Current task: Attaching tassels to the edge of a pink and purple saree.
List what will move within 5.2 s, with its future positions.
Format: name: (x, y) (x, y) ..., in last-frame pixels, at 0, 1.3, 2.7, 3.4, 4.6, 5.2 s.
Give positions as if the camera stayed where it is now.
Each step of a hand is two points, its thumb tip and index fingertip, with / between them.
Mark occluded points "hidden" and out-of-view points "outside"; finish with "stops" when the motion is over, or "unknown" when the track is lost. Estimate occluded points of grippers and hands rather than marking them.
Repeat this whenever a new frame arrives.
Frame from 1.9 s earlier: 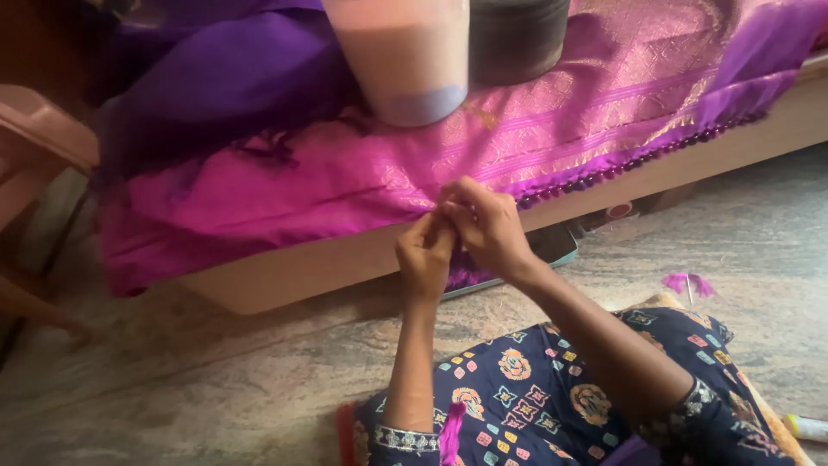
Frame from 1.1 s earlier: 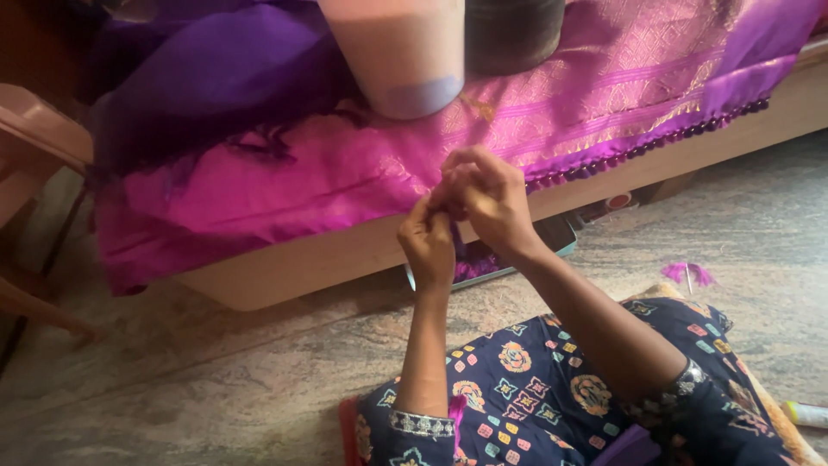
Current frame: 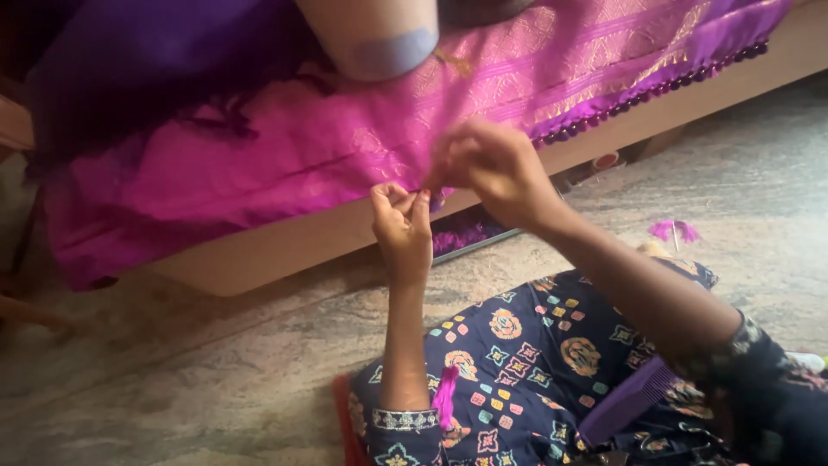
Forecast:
purple plastic comb: (630, 399) (630, 399) (630, 399) (630, 399) (532, 201) (555, 219)
dark purple thread tassel: (435, 199) (444, 208) (439, 202) (437, 211) (434, 203) (446, 212)
left hand: (422, 191)/(405, 191) (438, 208)/(431, 215) (444, 206)/(440, 202) (436, 196)/(445, 199) (423, 190)/(432, 190) (441, 197)/(448, 210)
right hand: (451, 163)/(439, 155) (461, 227)/(454, 221) (452, 213)/(429, 202) (444, 216)/(437, 218) (488, 211)/(463, 204) (483, 195)/(482, 209)

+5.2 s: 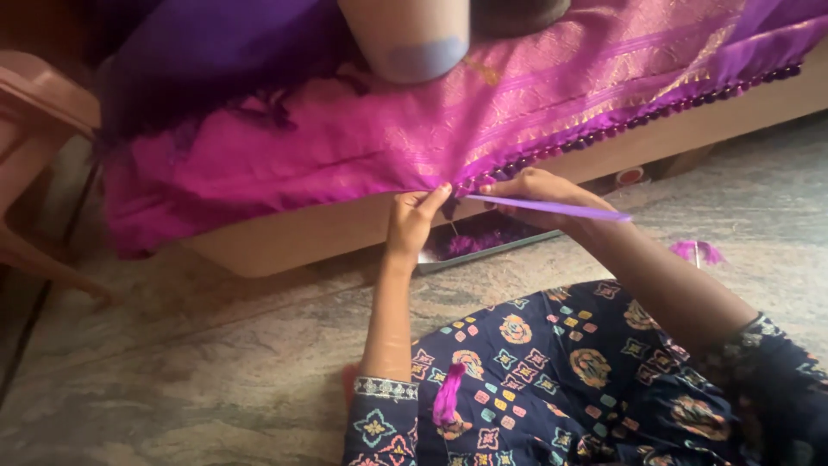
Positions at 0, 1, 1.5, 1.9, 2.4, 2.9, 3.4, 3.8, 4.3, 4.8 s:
purple plastic comb: (550, 207) (565, 368) stops
dark purple thread tassel: (450, 203) (448, 203) (448, 202) (458, 199) (449, 205) (437, 203) (429, 202) (425, 202) (423, 200) (417, 204)
thin gold thread strand: hidden hidden hidden hidden hidden (480, 59) (516, 107) (506, 132) hidden hidden
left hand: (446, 188)/(453, 201) (450, 209)/(461, 212) (447, 210)/(445, 190) (450, 189)/(458, 194) (446, 190)/(445, 191) (435, 189)/(432, 192) (427, 187)/(426, 200) (424, 183)/(421, 188) (421, 186)/(419, 191) (415, 190)/(412, 188)
right hand: (488, 188)/(487, 203) (488, 239)/(474, 225) (450, 197)/(442, 205) (456, 201)/(443, 204) (487, 202)/(485, 192) (490, 51)/(488, 53) (561, 106)/(560, 109) (529, 164)/(535, 158) unknown

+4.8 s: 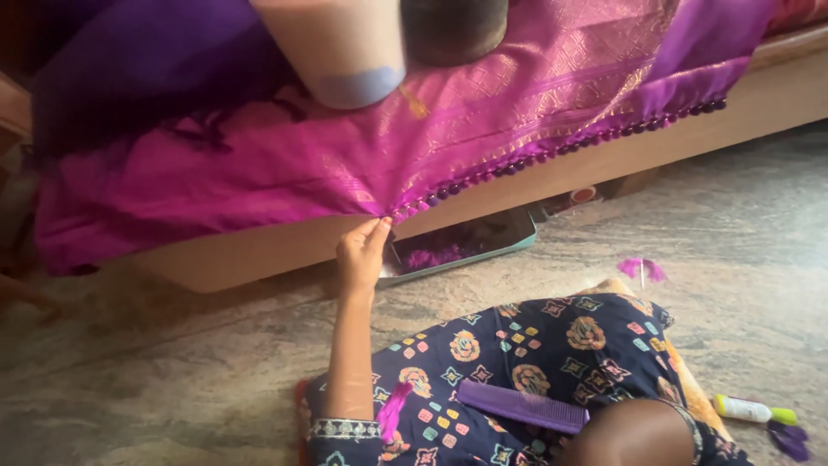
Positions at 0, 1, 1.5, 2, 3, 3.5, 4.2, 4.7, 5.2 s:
dark purple thread tassel: (389, 233) (396, 234) (399, 236) (405, 234) (408, 222) (402, 223) (394, 225) (394, 218) (392, 216)
left hand: (387, 220)/(385, 217) (394, 220)/(391, 223) (397, 221)/(395, 227) (404, 223)/(403, 226) (406, 221)/(410, 221) (400, 228)/(399, 227) (395, 225)/(397, 221) (396, 217)/(402, 216) (392, 217)/(391, 215)
right hand: outside (762, 327)/(752, 341) unknown

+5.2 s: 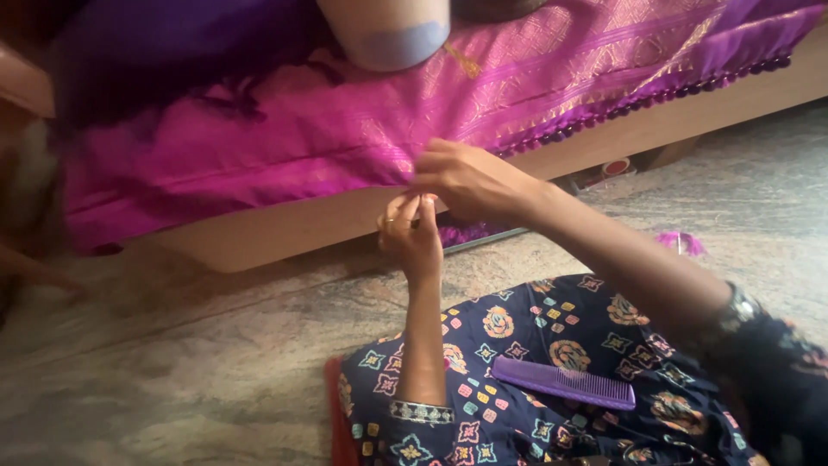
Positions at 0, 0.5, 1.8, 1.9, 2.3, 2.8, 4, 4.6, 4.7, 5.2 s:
left hand: (427, 199)/(425, 197) (424, 200)/(422, 196) (425, 204)/(427, 198) (424, 203)/(431, 200) (427, 200)/(424, 200) (427, 199)/(406, 181) (434, 202)/(432, 202) (434, 197)/(432, 184) (426, 194)/(425, 187) (431, 198)/(433, 193)
right hand: (434, 201)/(420, 192) (435, 186)/(423, 178) (440, 191)/(430, 185) (437, 204)/(431, 192) (444, 211)/(431, 201) (447, 211)/(445, 197) (446, 196)/(437, 197) (448, 185)/(446, 188) (452, 185)/(448, 187) (445, 196)/(446, 195)

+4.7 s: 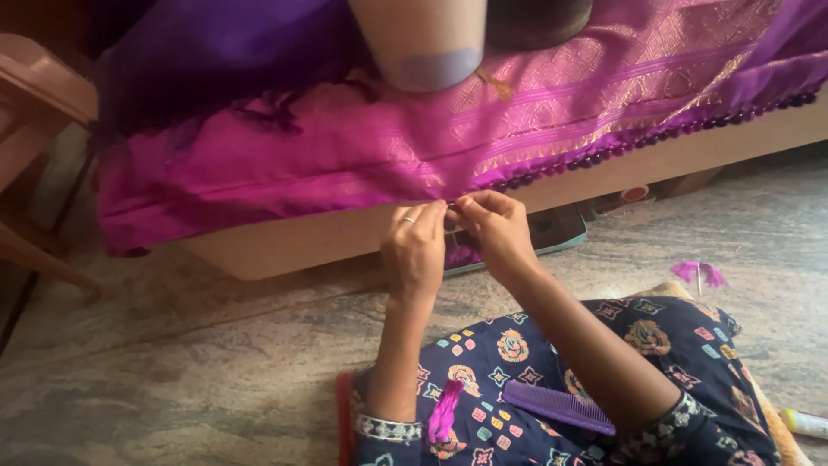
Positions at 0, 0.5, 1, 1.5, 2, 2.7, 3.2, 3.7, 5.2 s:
left hand: (441, 207)/(440, 201) (446, 212)/(447, 207) (441, 213)/(436, 208) (437, 208)/(435, 208) (437, 209)/(441, 213) (432, 210)/(435, 211) (426, 211)/(423, 217) (425, 213)/(420, 219) (438, 210)/(433, 209)
right hand: (465, 199)/(462, 201) (459, 210)/(460, 209) (453, 217)/(455, 202) (447, 225)/(460, 203) (453, 217)/(454, 209) (459, 217)/(459, 216) (464, 216)/(464, 219) (464, 213)/(460, 215) (455, 210)/(456, 198)

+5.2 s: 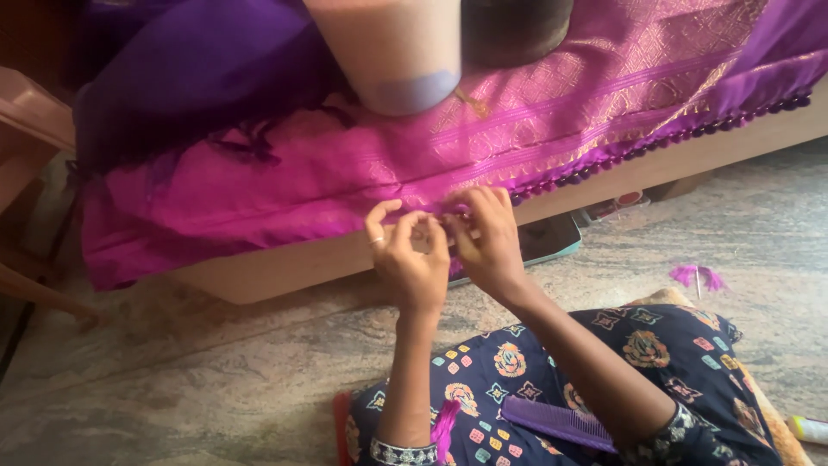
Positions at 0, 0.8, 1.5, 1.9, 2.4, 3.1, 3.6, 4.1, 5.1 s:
metal scissors: hidden hidden hidden hidden outside (596, 389) (524, 282) (519, 270) (564, 281)
thin gold thread strand: (437, 216) (432, 211) (438, 208) (431, 206) (424, 197) (418, 202) (422, 202) (420, 205) hidden
left hand: (431, 218)/(426, 217) (411, 207)/(431, 209) (427, 198)/(428, 223) (427, 214)/(420, 201) (423, 195)/(417, 205) (404, 201)/(411, 208) (412, 210)/(414, 211) (415, 212)/(417, 214) (431, 209)/(437, 214)
right hand: (448, 217)/(449, 205) (458, 203)/(461, 202) (451, 203)/(452, 205) (463, 266)/(464, 259) outside (606, 420)/(613, 419) (550, 315)/(561, 332) (542, 300)/(561, 319) (587, 314)/(606, 325)

